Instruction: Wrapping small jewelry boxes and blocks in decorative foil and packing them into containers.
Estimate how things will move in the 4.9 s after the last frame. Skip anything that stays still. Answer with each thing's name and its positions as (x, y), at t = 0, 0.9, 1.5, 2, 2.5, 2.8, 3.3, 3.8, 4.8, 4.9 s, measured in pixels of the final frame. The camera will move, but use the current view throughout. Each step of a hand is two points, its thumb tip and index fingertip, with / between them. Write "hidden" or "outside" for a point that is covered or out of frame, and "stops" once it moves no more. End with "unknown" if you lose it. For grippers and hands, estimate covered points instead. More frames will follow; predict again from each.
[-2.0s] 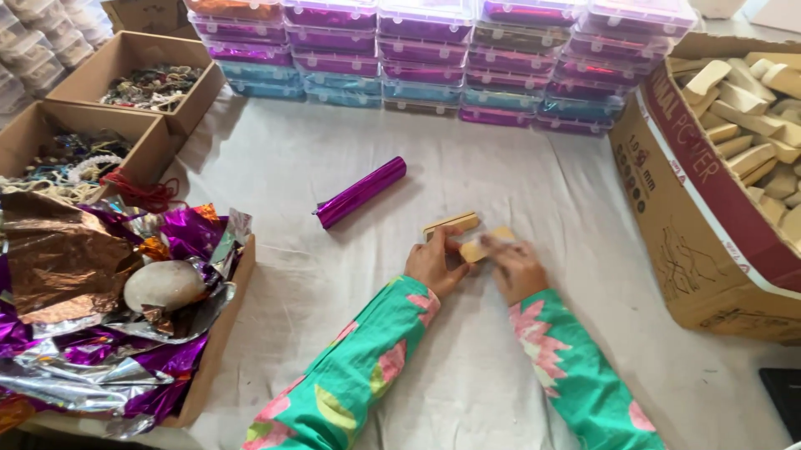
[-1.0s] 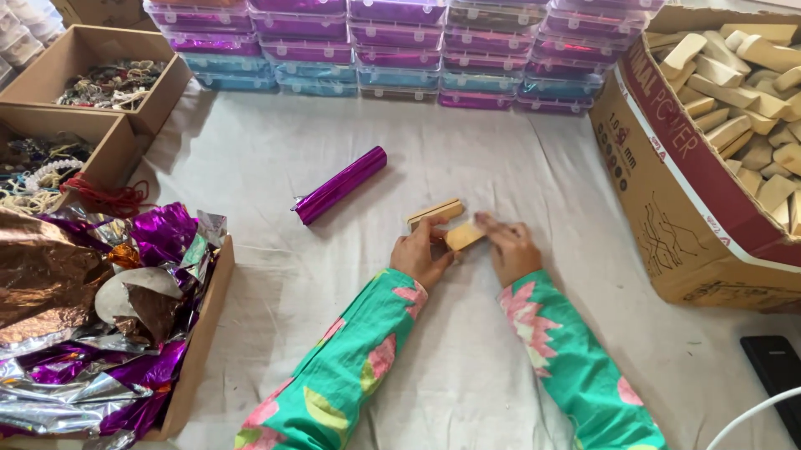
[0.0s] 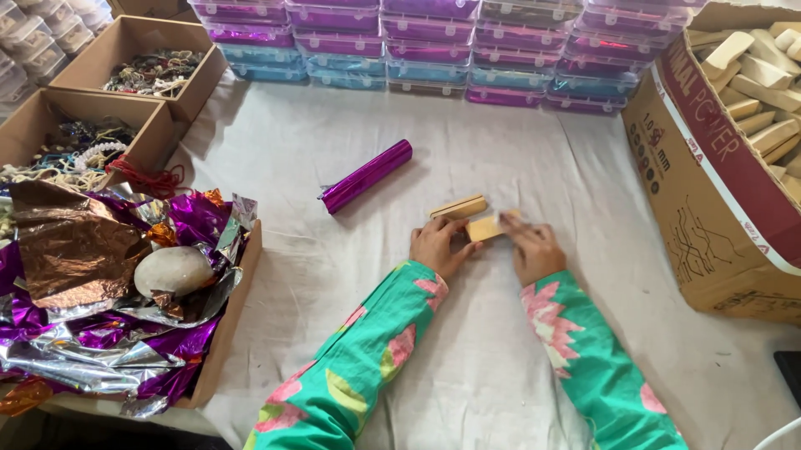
small white cloth: (501, 216) (504, 218) (498, 224) (483, 234) (485, 231) (501, 224) (478, 235) (491, 220) (509, 217) (484, 230)
right hand: (517, 245)/(500, 222) (520, 242)/(501, 218) (512, 247)/(492, 225) (499, 255)/(481, 240) (500, 251)/(479, 234) (511, 245)/(490, 226) (491, 255)/(471, 238) (506, 244)/(491, 224) (516, 243)/(498, 219) (497, 252)/(476, 233)

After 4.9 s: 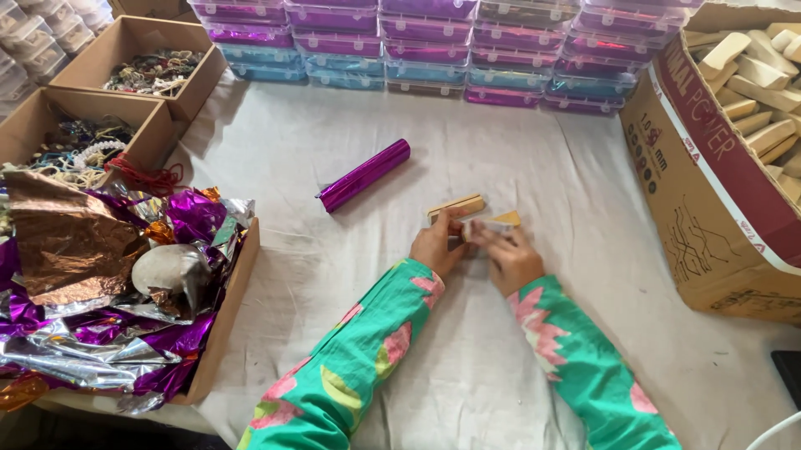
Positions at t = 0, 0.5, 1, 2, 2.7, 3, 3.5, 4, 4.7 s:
pale wooden block: (494, 225) (492, 228) (497, 230) (490, 229) (495, 223) (491, 232) (555, 208) (573, 213) (573, 213)
pale wooden block: (457, 209) (457, 209) (457, 209) (457, 209) (457, 209) (457, 209) (468, 219) (483, 228) (489, 229)
small white cloth: (483, 229) (479, 228) (487, 232) (498, 219) (485, 227) (507, 216) (522, 216) (511, 217) (484, 232)
left hand: (471, 246)/(461, 215) (468, 245)/(464, 225) (474, 250)/(468, 231) (480, 255)/(466, 217) (474, 251)/(466, 215) (475, 244)/(462, 209) (448, 233)/(453, 212) (474, 252)/(463, 207) (474, 251)/(465, 210)
right hand: (496, 251)/(475, 232) (496, 248)/(473, 228) (497, 252)/(480, 237) (507, 246)/(490, 226) (504, 253)/(482, 230) (518, 242)/(500, 214) (529, 237)/(511, 222) (521, 242)/(499, 223) (502, 253)/(479, 231)

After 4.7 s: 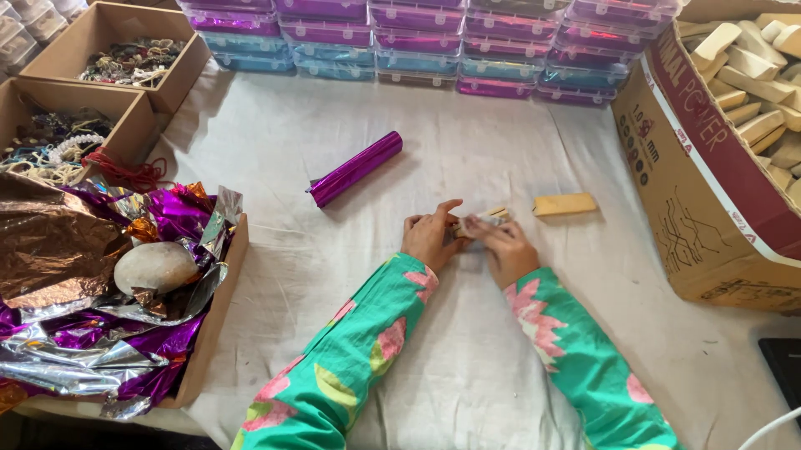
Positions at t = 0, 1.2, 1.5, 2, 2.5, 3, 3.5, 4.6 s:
small white cloth: (477, 224) (484, 224) (504, 213) (504, 212) (496, 217) (495, 218) (484, 221) (497, 207)
left hand: (467, 243)/(458, 202) (464, 240)/(460, 206) (464, 238)/(460, 214) (463, 234)/(458, 216) (464, 235)/(460, 220) (461, 242)/(460, 210) (463, 239)/(457, 203) (466, 234)/(461, 214)
right hand: (496, 244)/(472, 223) (499, 241)/(476, 222) (514, 233)/(495, 212) (520, 229)/(503, 205) (508, 237)/(489, 213) (500, 243)/(480, 219) (496, 243)/(474, 220) (507, 234)/(485, 210)

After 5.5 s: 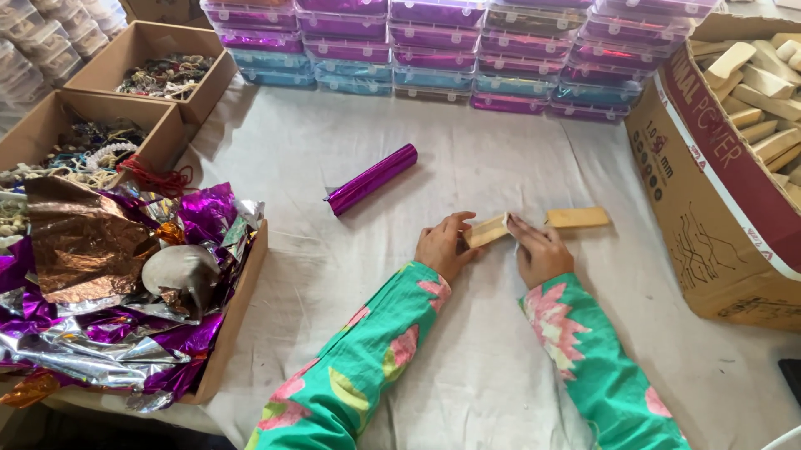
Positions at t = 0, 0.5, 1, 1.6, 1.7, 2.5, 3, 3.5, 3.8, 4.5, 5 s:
small white cloth: (509, 221) (500, 232) (489, 237) (510, 223) (502, 230) (507, 219) (505, 229) (487, 232) (513, 222) (486, 234) (508, 223)
left hand: (480, 252)/(470, 216) (478, 254)/(471, 218) (477, 254)/(473, 221) (481, 254)/(475, 225) (482, 256)/(476, 222) (481, 256)/(472, 215) (479, 254)/(472, 217) (477, 254)/(471, 214) (484, 252)/(471, 224) (463, 244)/(474, 209) (462, 246)/(471, 203)
right hand: (518, 250)/(501, 225) (513, 255)/(492, 233) (504, 258)/(481, 238) (521, 246)/(502, 225) (513, 253)/(496, 233) (521, 246)/(498, 222) (513, 252)/(488, 231) (503, 255)/(478, 234) (522, 246)/(501, 221) (506, 252)/(485, 233) (519, 247)/(496, 228)

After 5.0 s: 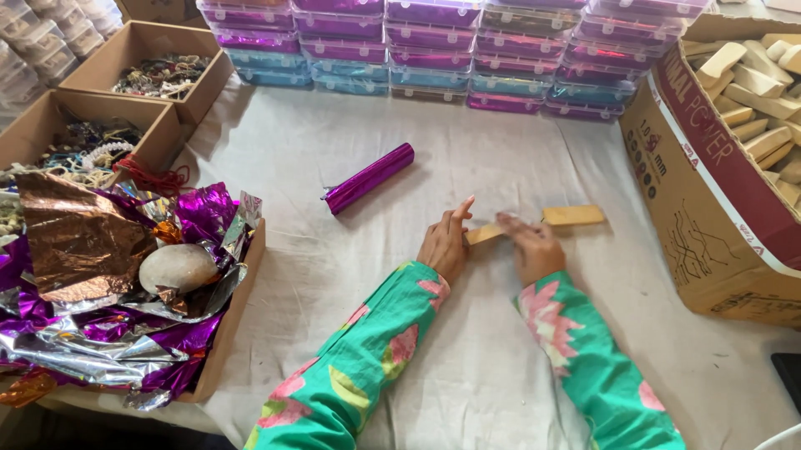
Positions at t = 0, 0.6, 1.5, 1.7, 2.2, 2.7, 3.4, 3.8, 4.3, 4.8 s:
pale wooden block: (573, 215) (573, 215) (573, 215) (573, 215) (573, 215) (573, 215) (573, 215) (573, 215) (573, 215) (547, 224)
pale wooden block: (489, 231) (496, 237) (489, 229) (494, 224) (495, 224) (488, 220) (485, 234) (485, 231) (484, 223) (466, 195)
small white cloth: (506, 217) (508, 224) (503, 214) (483, 229) (485, 227) (484, 221) (503, 221) (511, 220) (519, 219) (512, 196)
left hand: (460, 241)/(469, 197) (475, 249)/(471, 204) (479, 243)/(471, 217) (468, 247)/(470, 221) (468, 247)/(471, 220) (469, 236)/(467, 227) (473, 245)/(473, 225) (476, 247)/(472, 223) (468, 232)/(464, 218) (450, 210)/(444, 200)
right hand: (516, 242)/(494, 223) (527, 238)/(510, 215) (513, 243)/(494, 217) (496, 255)/(474, 232) (500, 254)/(475, 232) (504, 243)/(484, 224) (510, 246)/(491, 223) (517, 241)/(499, 223) (528, 234)/(517, 215) (527, 176)/(554, 141)

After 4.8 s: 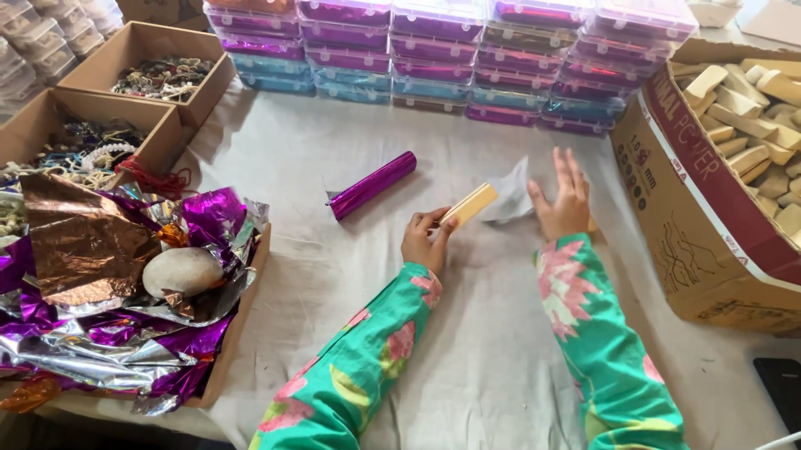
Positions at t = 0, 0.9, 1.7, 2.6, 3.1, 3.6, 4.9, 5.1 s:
pale wooden block: (546, 234) (501, 250) (493, 225) (490, 235) (489, 234) (487, 236) (482, 230) (481, 229)
pale wooden block: (469, 205) (465, 200) (483, 215) (489, 243) (489, 242) (486, 245) (482, 240) (480, 238)
left hand: (454, 219)/(448, 210) (451, 214)/(445, 204) (474, 230)/(467, 219) (472, 252)/(469, 226) (462, 248)/(461, 223) (462, 249)/(461, 225) (460, 246)/(452, 216) (459, 247)/(448, 214)
right hand: (528, 188)/(554, 155) (507, 248)/(517, 227) (490, 233)/(498, 209) (508, 241)/(512, 220) (497, 258)/(502, 229) (521, 226)/(525, 209) (494, 254)/(504, 229) (493, 251)/(503, 228)

